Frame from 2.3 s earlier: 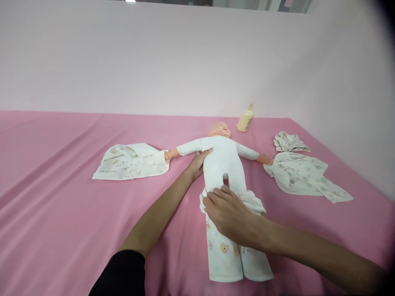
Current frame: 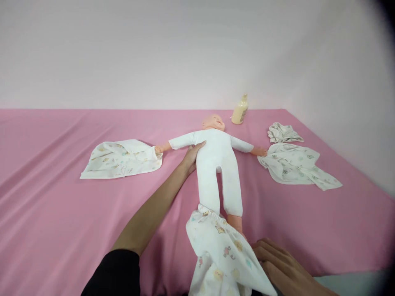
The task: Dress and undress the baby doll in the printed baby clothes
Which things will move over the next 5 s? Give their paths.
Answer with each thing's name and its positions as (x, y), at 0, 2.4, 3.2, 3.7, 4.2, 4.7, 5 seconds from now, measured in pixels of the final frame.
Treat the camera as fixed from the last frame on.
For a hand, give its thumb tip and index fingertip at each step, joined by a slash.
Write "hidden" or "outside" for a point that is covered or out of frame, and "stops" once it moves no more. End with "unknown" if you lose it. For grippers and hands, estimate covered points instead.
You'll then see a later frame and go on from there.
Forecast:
baby doll with white body: (217, 156) (273, 274) stops
baby pants with yellow bear print: (223, 257) (255, 252) (257, 231) (249, 201) hidden hidden (289, 189)
left hand: (206, 143)/(201, 140) (224, 210)/(232, 196) unknown
right hand: (262, 290)/(261, 288) (275, 203)/(260, 194) (306, 173)/(314, 164) (314, 108)/(313, 113) unknown

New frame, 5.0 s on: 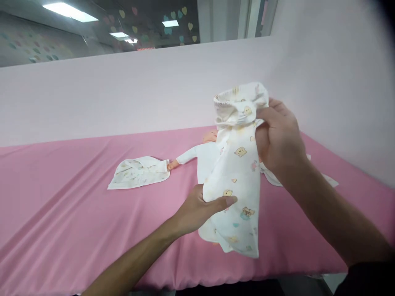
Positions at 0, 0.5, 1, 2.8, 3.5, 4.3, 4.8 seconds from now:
baby pants with yellow bear print: (236, 169) (200, 203) (201, 198) (122, 210) stops
baby shirt with green print: (270, 176) (270, 176) (270, 176) (288, 167) (313, 159) (230, 170) (209, 188)
left hand: (236, 201)/(236, 192) (203, 173)/(196, 156) (189, 173)/(192, 168) (166, 197)/(164, 188) (244, 170)/(237, 145) (196, 138)/(207, 133) (134, 179)/(157, 169)
right hand: (253, 115)/(259, 101) (230, 176)/(220, 173) (218, 173)/(211, 169) (296, 149)/(302, 151) (344, 119)/(343, 110) (274, 157)/(260, 147) (285, 162)/(270, 156)

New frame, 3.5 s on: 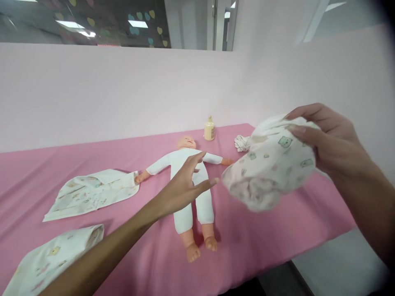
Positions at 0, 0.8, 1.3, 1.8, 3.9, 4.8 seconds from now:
baby shirt with green print: (272, 163) (197, 180) (176, 204) (151, 271) (177, 187) (163, 186)
left hand: (214, 180)/(207, 153) (156, 152)/(171, 145) (59, 217)/(103, 194) unknown
right hand: (288, 130)/(287, 121) (240, 165)/(227, 155) (248, 169)/(235, 164) (212, 196)/(201, 195) (195, 150)/(198, 157) (171, 157)/(174, 165)

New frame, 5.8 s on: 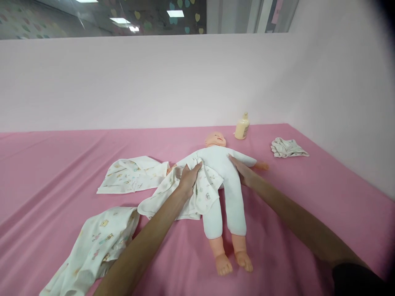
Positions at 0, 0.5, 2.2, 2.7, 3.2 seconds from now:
baby doll with white body: (222, 174) (225, 172) (250, 153) (252, 156) (252, 157)
right hand: (228, 156)/(222, 163) (224, 160)/(216, 162) (260, 136)/(248, 136) stops

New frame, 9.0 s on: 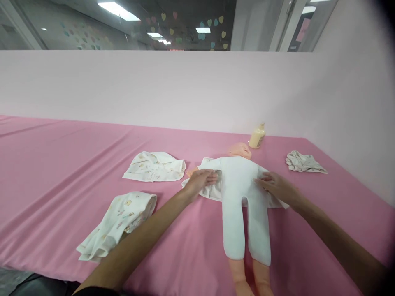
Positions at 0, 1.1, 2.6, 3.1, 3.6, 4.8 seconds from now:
left hand: (213, 169)/(215, 172) (200, 163)/(197, 164) (221, 147)/(214, 156) (212, 141)/(206, 151) (224, 149)/(217, 158) (235, 158)/(233, 154)
right hand: (255, 179)/(258, 176) (207, 164)/(201, 155) unknown

